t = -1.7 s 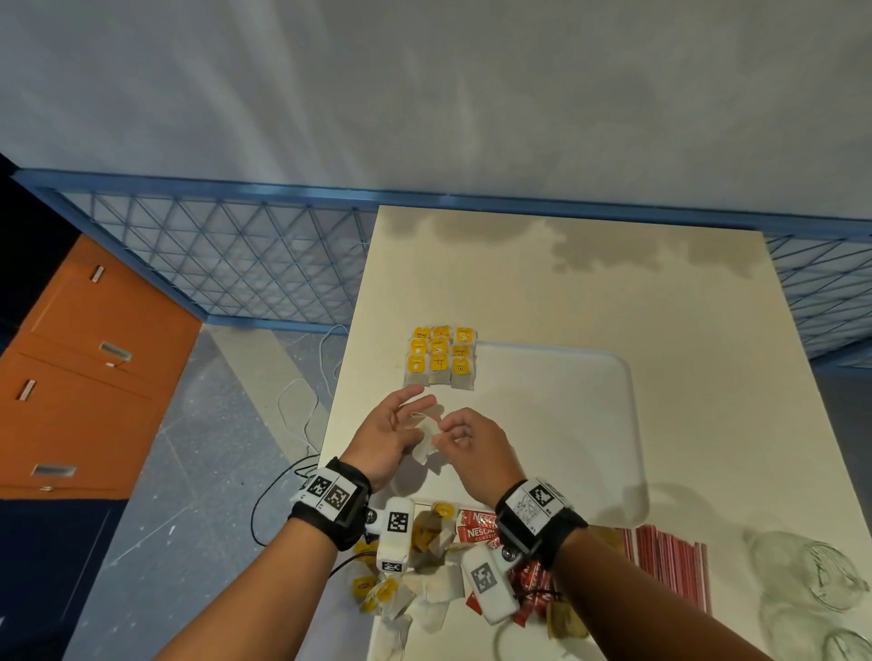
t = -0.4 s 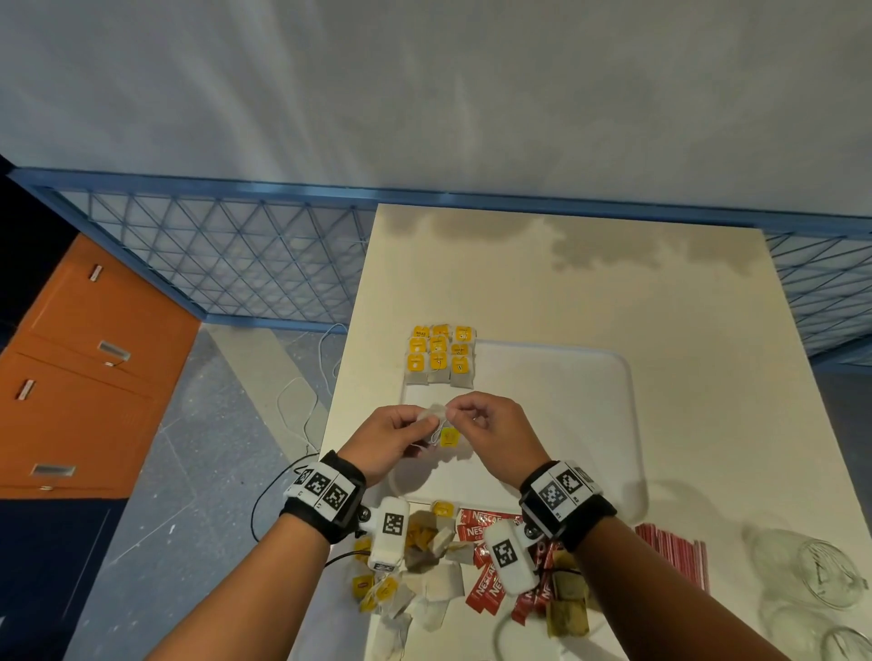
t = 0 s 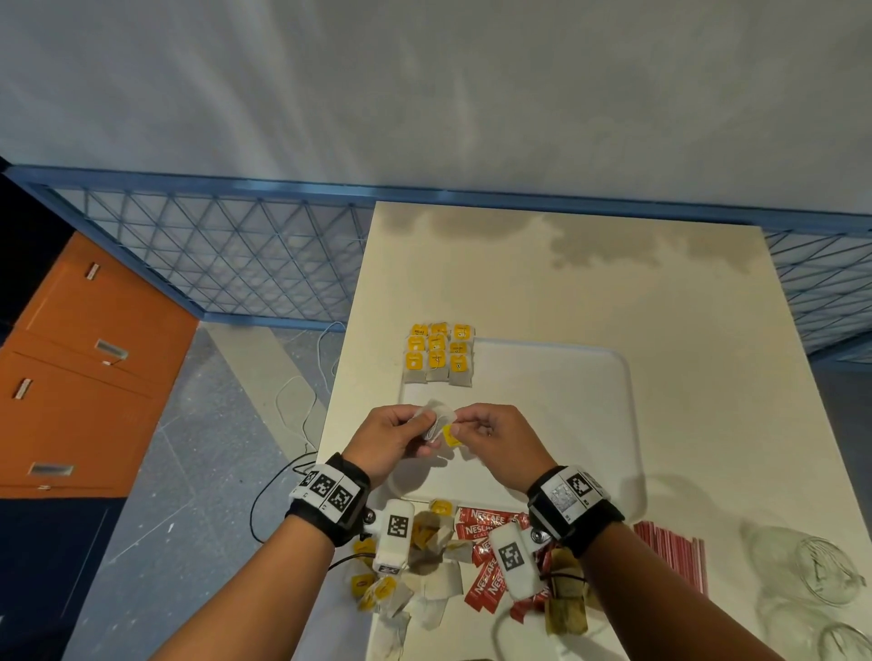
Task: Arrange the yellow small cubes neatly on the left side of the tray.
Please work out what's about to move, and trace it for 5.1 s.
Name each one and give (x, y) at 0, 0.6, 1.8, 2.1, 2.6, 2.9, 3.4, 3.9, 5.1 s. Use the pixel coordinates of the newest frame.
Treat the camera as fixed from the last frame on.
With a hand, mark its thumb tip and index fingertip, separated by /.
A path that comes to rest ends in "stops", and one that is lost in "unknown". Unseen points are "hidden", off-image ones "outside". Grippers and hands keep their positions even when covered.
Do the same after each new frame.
yellow-tagged tea bag: (439, 425) (441, 415) (419, 377) stops
bunch of yellow-tagged tea bags: (429, 526) (429, 526) (421, 526) (418, 530) (422, 536) (420, 539) (418, 524) (406, 512) (378, 537)
left hand: (431, 413)/(443, 423) (439, 421)/(451, 421) (414, 379)/(404, 377) (419, 383)/(399, 368) (419, 458)/(406, 447) (413, 480)/(413, 478) (409, 457)/(442, 478) (400, 456)/(437, 480) (409, 516)/(409, 512)
right hand: (454, 427)/(450, 424) (445, 412)/(455, 412) (432, 534)/(422, 511) (447, 568)/(423, 537) (465, 564)/(443, 562) (454, 546)/(433, 549) (430, 517)/(415, 508) (406, 512)/(399, 476) (436, 536)/(433, 542)

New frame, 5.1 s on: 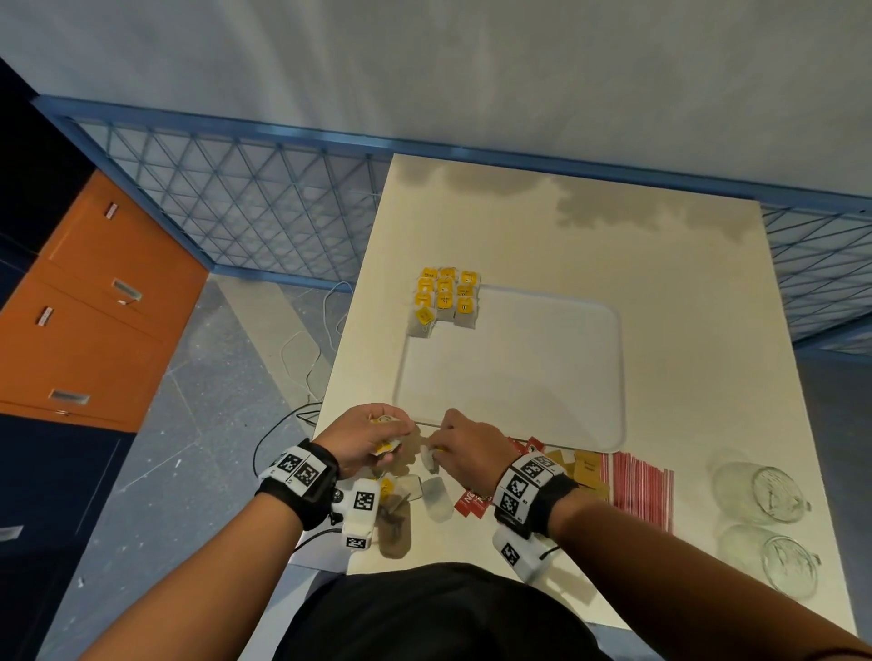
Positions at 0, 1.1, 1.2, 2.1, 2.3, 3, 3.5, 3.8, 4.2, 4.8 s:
bunch of yellow-tagged tea bags: (386, 436) (413, 407) (413, 407) (417, 409) (418, 408) (415, 401) (417, 394) (413, 386) (410, 360) (419, 360)
yellow-tagged tea bag: (429, 458) (449, 384) (449, 381) (447, 380) (443, 382) (445, 379) (445, 372) (449, 353) (443, 328) (443, 319)
left hand: (413, 426)/(412, 425) (437, 394)/(444, 390) (438, 391)/(446, 387) (439, 383)/(439, 390) (439, 379)/(441, 385) (443, 377)/(445, 376) (441, 378)/(444, 375) (432, 360)/(439, 364) (415, 338)/(431, 340) (423, 349)/(432, 338)
right hand: (435, 448)/(432, 455) (467, 365)/(448, 379) (464, 363)/(447, 378) (459, 371)/(456, 363) (457, 370)/(448, 362) (451, 372)/(446, 358) (453, 370)/(451, 368) (454, 348)/(455, 348) (448, 322)/(449, 321) (448, 315)/(447, 315)

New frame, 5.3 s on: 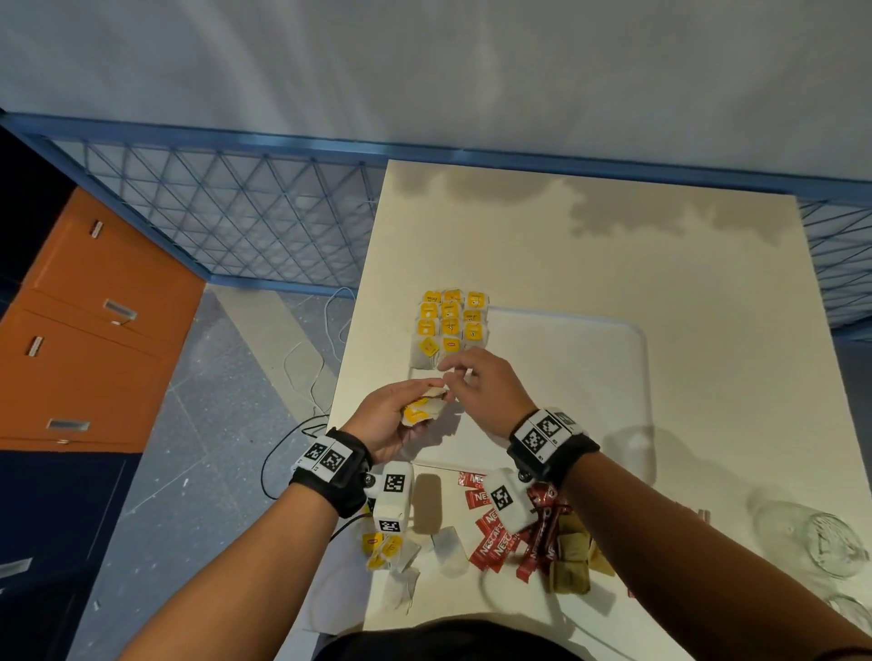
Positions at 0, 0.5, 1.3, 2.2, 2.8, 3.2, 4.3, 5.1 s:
bunch of yellow-tagged tea bags: (424, 406) (426, 431) (429, 436) (427, 427) (425, 427) (417, 421) (417, 401) (424, 435)
yellow-tagged tea bag: hidden hidden (458, 406) (475, 363) (471, 350) stops
left hand: (427, 383)/(447, 388) (428, 391)/(446, 417) (450, 417)/(455, 417) (441, 414)/(442, 405) (437, 411)/(440, 402) (424, 407)/(427, 391) (423, 390)/(427, 378) (438, 428)/(434, 389)
right hand: (448, 374)/(439, 372) (451, 422)/(437, 408) (476, 398)/(470, 413) (478, 364)/(483, 374) (475, 350)/(482, 355) (460, 357)/(461, 351) (447, 373)/(442, 371) (453, 418)/(439, 416)

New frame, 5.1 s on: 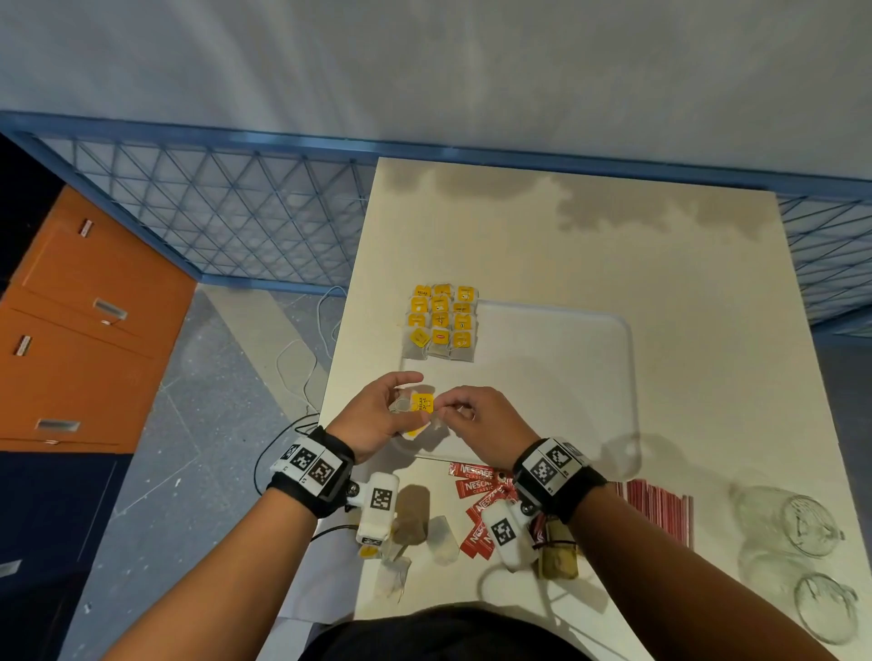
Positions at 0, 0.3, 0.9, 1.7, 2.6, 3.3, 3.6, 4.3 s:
bunch of yellow-tagged tea bags: (414, 425) (415, 419) (414, 417) (423, 412) hidden (433, 383) (431, 392) (428, 399)
yellow-tagged tea bag: (424, 402) (429, 399) (432, 404) (442, 388) (458, 358) stops
left hand: (428, 418)/(424, 381) (426, 405)/(426, 387) (426, 395)/(433, 391) (438, 390)/(440, 394) (446, 363)/(449, 376) (429, 369)/(441, 368) (427, 380)/(440, 375) (428, 393)/(429, 388)
right hand: (442, 408)/(429, 406) (449, 392)/(435, 393) (435, 410)/(431, 404) (443, 398)/(447, 390) (468, 356)/(468, 361) (460, 362)/(459, 369) (439, 385)/(443, 394) (449, 392)/(449, 393)

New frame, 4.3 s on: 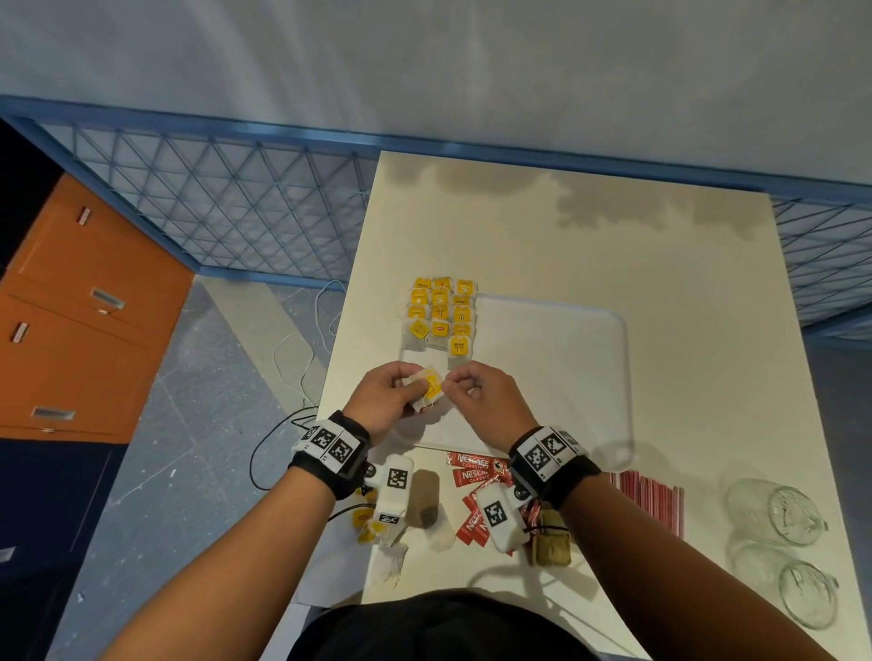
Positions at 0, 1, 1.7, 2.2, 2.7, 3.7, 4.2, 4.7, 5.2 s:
yellow-tagged tea bag: hidden (405, 369) (413, 346) stops
yellow-tagged tea bag: hidden (434, 372) (435, 343) stops
bunch of yellow-tagged tea bags: (373, 527) (373, 527) (373, 527) (373, 527) (373, 527) (373, 527) (373, 527) (396, 536) (408, 505)
left hand: (427, 383)/(428, 378) (404, 378)/(405, 371) (407, 351)/(411, 345) (412, 358)/(407, 351) (409, 362)/(414, 354) (407, 361)/(414, 355) (400, 470)/(406, 449) (396, 589)/(410, 508) (401, 521)/(416, 493)
right hand: (448, 382)/(447, 383) (443, 372)/(445, 372) (444, 339)/(446, 343) (440, 350)/(438, 337) (434, 353)/(433, 340) (452, 363)/(452, 352) (441, 442)/(437, 420) (434, 542)/(433, 503) (431, 521)/(440, 508)

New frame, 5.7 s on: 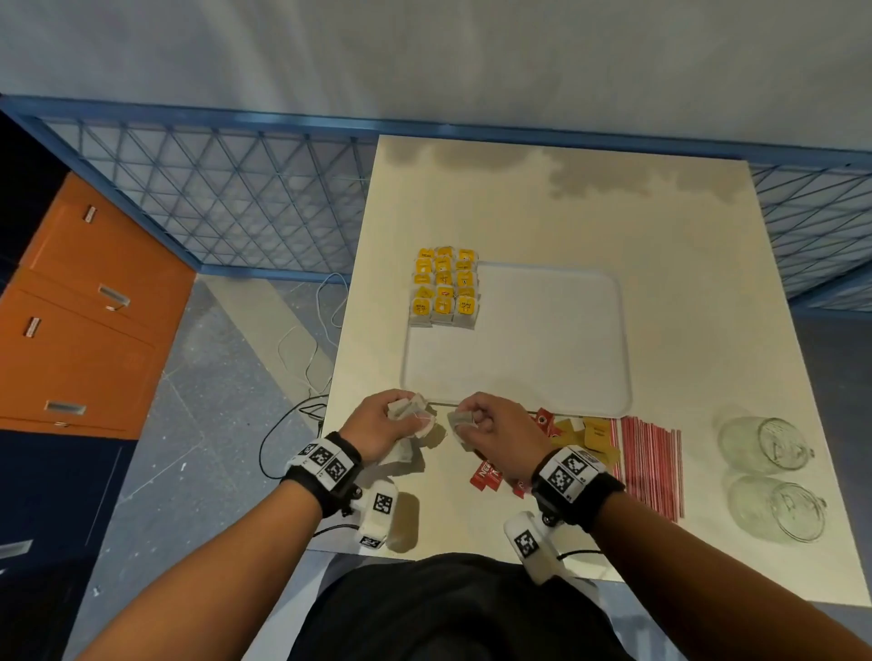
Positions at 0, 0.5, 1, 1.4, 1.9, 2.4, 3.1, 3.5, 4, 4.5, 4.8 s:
plain white tea bag: (463, 420) (461, 391) (463, 372) (463, 346) (431, 327) (416, 325) stops
bunch of yellow-tagged tea bags: (411, 414) (421, 398) (421, 389) (411, 384) (400, 377) (395, 367) (401, 358) (408, 360) (409, 358) (399, 364) (400, 370)
left hand: (423, 423)/(423, 409) (442, 406)/(443, 386) (435, 383)/(444, 375) (420, 370)/(430, 363) (400, 351)/(413, 350) (392, 347)/(406, 347) (407, 348)/(417, 341) (418, 346)/(423, 343) (416, 344)/(426, 340) (401, 345)/(416, 349) (400, 345)/(421, 348)
right hand: (461, 428)/(457, 421) (460, 402)/(461, 386) (472, 380)/(452, 370) (459, 345)/(457, 345) (427, 328)/(429, 326) (416, 315)/(430, 320) (431, 356)/(415, 347) (434, 355)/(432, 354) (451, 317)/(450, 316) (443, 320)/(445, 319) (443, 321)/(445, 314)

